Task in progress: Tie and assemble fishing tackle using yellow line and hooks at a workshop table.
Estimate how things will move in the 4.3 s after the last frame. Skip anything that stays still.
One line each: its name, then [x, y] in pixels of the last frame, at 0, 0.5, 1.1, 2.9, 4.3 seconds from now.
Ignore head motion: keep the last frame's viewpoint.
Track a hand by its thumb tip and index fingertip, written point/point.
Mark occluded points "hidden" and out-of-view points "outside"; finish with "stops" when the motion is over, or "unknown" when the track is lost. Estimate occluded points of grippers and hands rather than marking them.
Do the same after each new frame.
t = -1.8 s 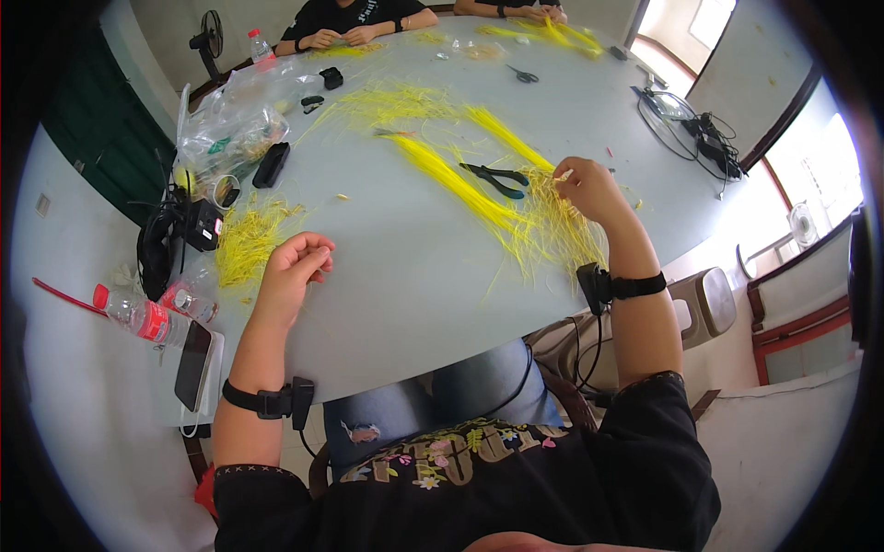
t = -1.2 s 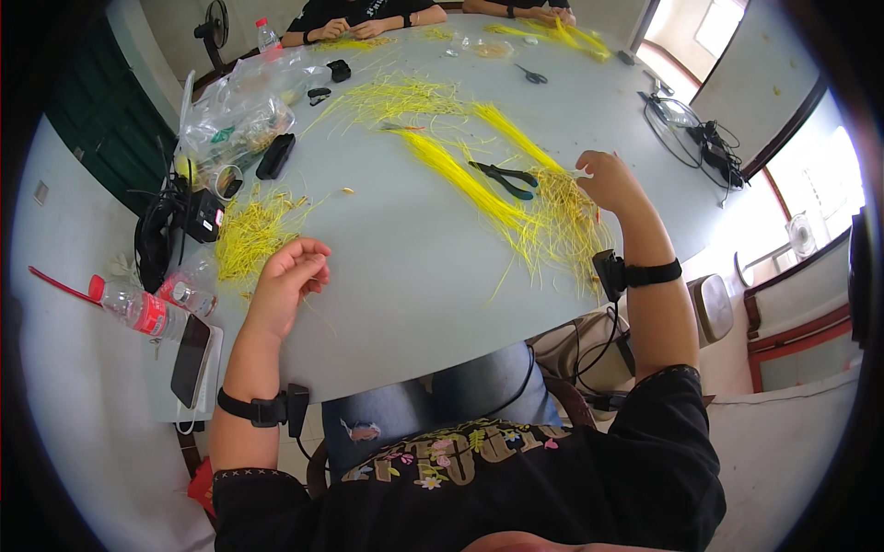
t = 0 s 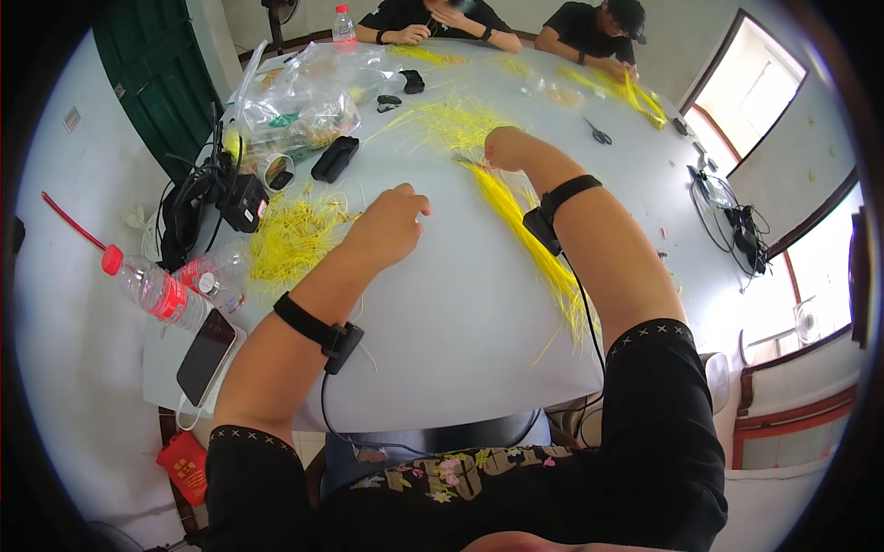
right hand: [494, 167]/[489, 160] [504, 136]/[491, 127] [507, 133]/[505, 129] [468, 237]/[463, 234] [472, 223]/[468, 216]

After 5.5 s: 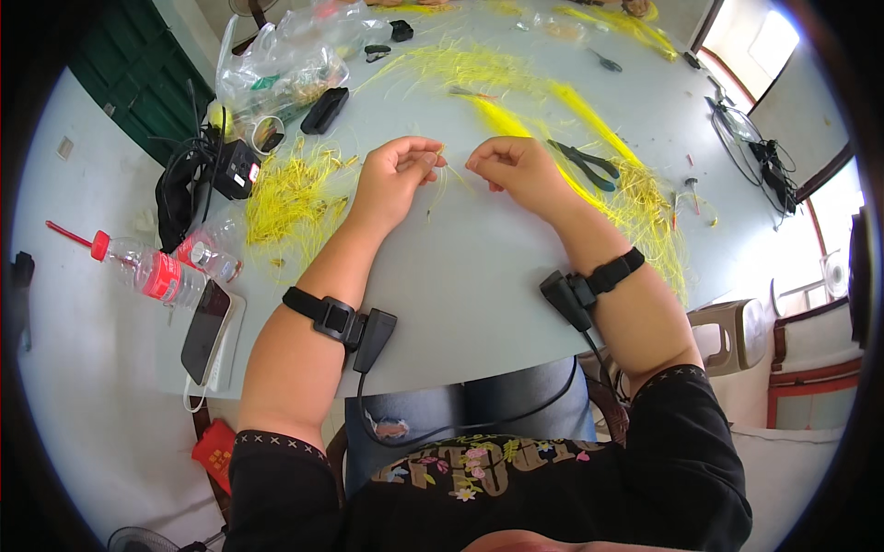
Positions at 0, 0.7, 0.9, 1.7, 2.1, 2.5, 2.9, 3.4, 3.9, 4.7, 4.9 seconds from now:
small gold fishing hook: [441, 156] [438, 153] [437, 152] [442, 156] [449, 163] [445, 159] [447, 158] [449, 161] [455, 169] [454, 177] [454, 179]
left hand: [433, 156]/[440, 149] [430, 155]/[437, 148] [429, 155]/[435, 148] [434, 159]/[439, 151] [445, 174]/[449, 159] [443, 169]/[444, 154] [445, 170]/[446, 153] [447, 172]/[446, 155] [452, 170]/[452, 165] stops
right hand: [473, 165]/[474, 170] [472, 165]/[473, 170] [472, 166]/[473, 170] [472, 165]/[475, 170] [469, 165]/[472, 170] [474, 158]/[477, 164] [480, 153]/[479, 159] [471, 165]/[469, 170] [469, 171]/[467, 173] [465, 180]/[465, 183] [462, 181]/[464, 184]

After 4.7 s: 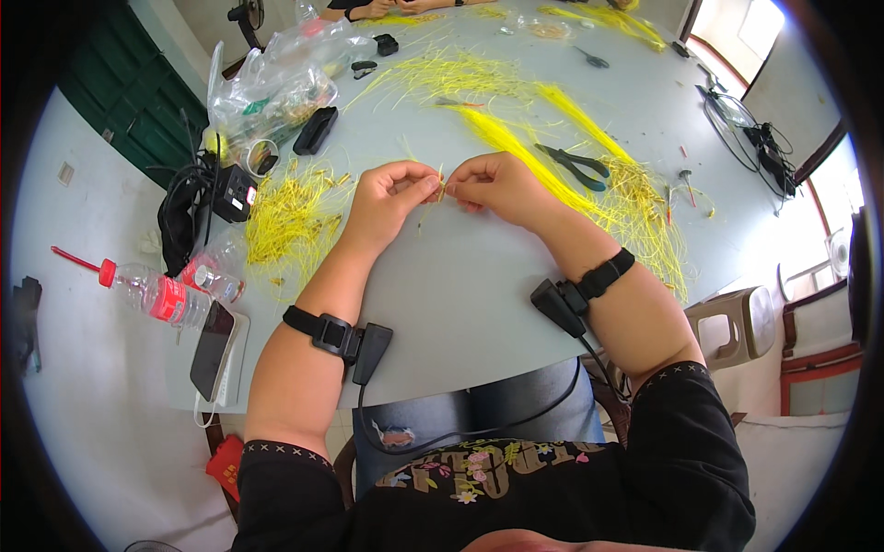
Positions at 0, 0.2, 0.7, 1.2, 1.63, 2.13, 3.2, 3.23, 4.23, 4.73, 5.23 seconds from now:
left hand: [435, 179]/[438, 178] [436, 185]/[437, 181] [441, 185]/[441, 186] [441, 189]/[440, 189] [443, 186]/[443, 185] [439, 187]/[438, 188] [431, 179]/[434, 183] [433, 180]/[436, 184] [427, 167]/[440, 180] [450, 194]/[450, 196] [443, 201]/[448, 198]
right hand: [454, 191]/[454, 194] [451, 192]/[453, 195] [449, 196]/[452, 198] [450, 186]/[451, 186] [455, 189]/[457, 190] [456, 194]/[455, 194] [445, 210]/[442, 205] [445, 209]/[443, 203] [445, 191]/[443, 190] [462, 184]/[451, 172] [459, 185]/[446, 176]

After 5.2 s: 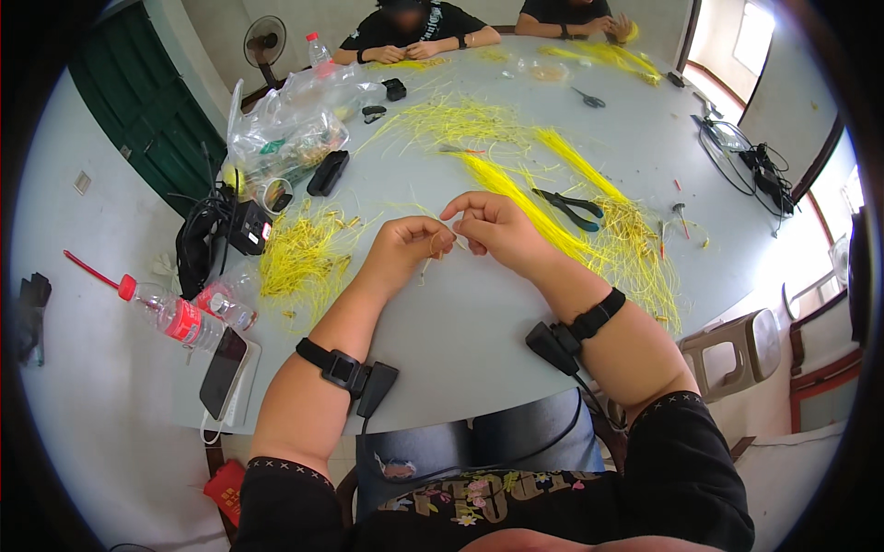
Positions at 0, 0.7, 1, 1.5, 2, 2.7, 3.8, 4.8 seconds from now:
small gold fishing hook: [445, 246] [442, 237] [436, 235] [432, 242] [431, 243] [447, 240] [449, 234] [455, 226]
short strand of yellow line: [439, 221] [442, 225] [438, 216] [438, 216] [423, 210] [421, 196] [422, 212] [437, 192]
left hand: [447, 245]/[451, 242] [445, 233]/[447, 237] [428, 218]/[436, 221] [418, 210]/[431, 200] [420, 206]/[423, 178] [433, 217]/[432, 209] [439, 225]/[439, 217] [457, 241]/[450, 207]
right hand: [461, 230]/[449, 222] [451, 237]/[449, 235] [453, 234]/[452, 230] [457, 230]/[453, 232] [460, 223]/[454, 225] [459, 216]/[451, 206] [455, 215]/[446, 191] [458, 213]/[455, 188]

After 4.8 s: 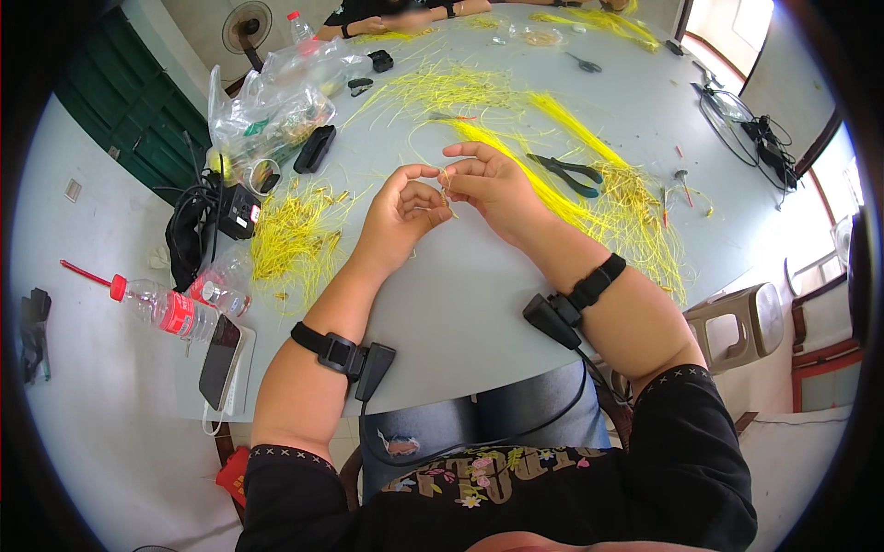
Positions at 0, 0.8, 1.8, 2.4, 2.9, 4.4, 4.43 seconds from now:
small gold fishing hook: [446, 195] [419, 189] [417, 187] [419, 185] [397, 180] [441, 222] [442, 222]
short strand of yellow line: [425, 160] [439, 173] [443, 176] [454, 162] [422, 188] [431, 193] [432, 193]
left hand: [449, 210]/[440, 175] [419, 189]/[412, 172] [415, 187]/[427, 175] [417, 188]/[431, 175] [389, 177]/[397, 162] [437, 213]/[441, 225] [439, 216]/[443, 228]
right hand: [449, 181]/[445, 156] [470, 164]/[463, 157] [467, 159]/[495, 174] [488, 137]/[515, 152] [451, 199]/[484, 203] [440, 193]/[473, 212] [440, 193]/[474, 212]

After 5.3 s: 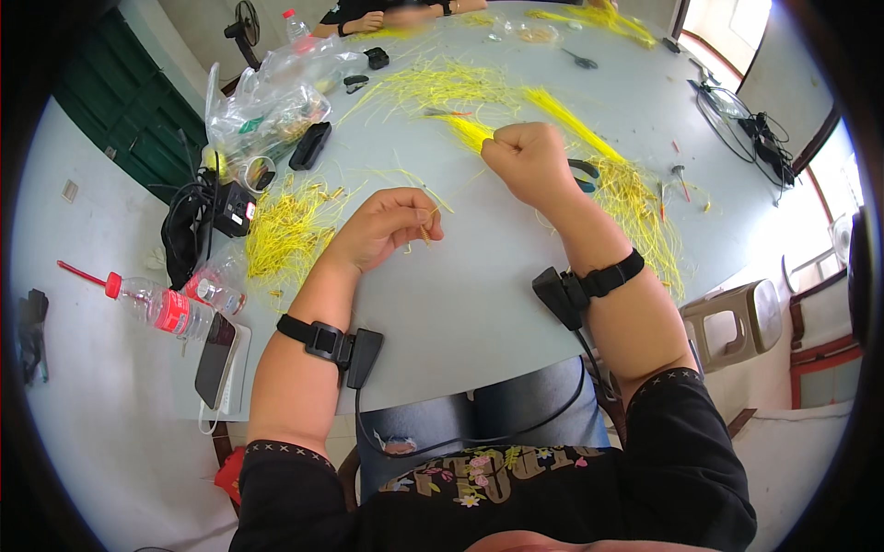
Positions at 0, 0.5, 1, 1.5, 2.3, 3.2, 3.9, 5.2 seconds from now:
small gold fishing hook: [424, 230] [434, 224] [433, 224] [437, 216] [439, 204] [452, 167] [455, 153] [457, 164]
short strand of yellow line: [460, 188] [458, 172] [434, 198] [437, 200] [432, 194] [457, 173] [462, 159] [455, 169]
left hand: [426, 213]/[428, 223] [428, 209]/[433, 214] [428, 200]/[435, 208] [433, 204]/[438, 200] [431, 203]/[424, 185] [399, 216]/[408, 207] [403, 238]/[404, 232] [448, 172]/[453, 169]
right hand: [493, 147]/[521, 163] [487, 123]/[501, 146] [446, 178]/[441, 184] [444, 198]/[443, 193] [443, 199]/[438, 198] [461, 175]/[469, 151] [460, 161]/[467, 143] [462, 170]/[464, 158]

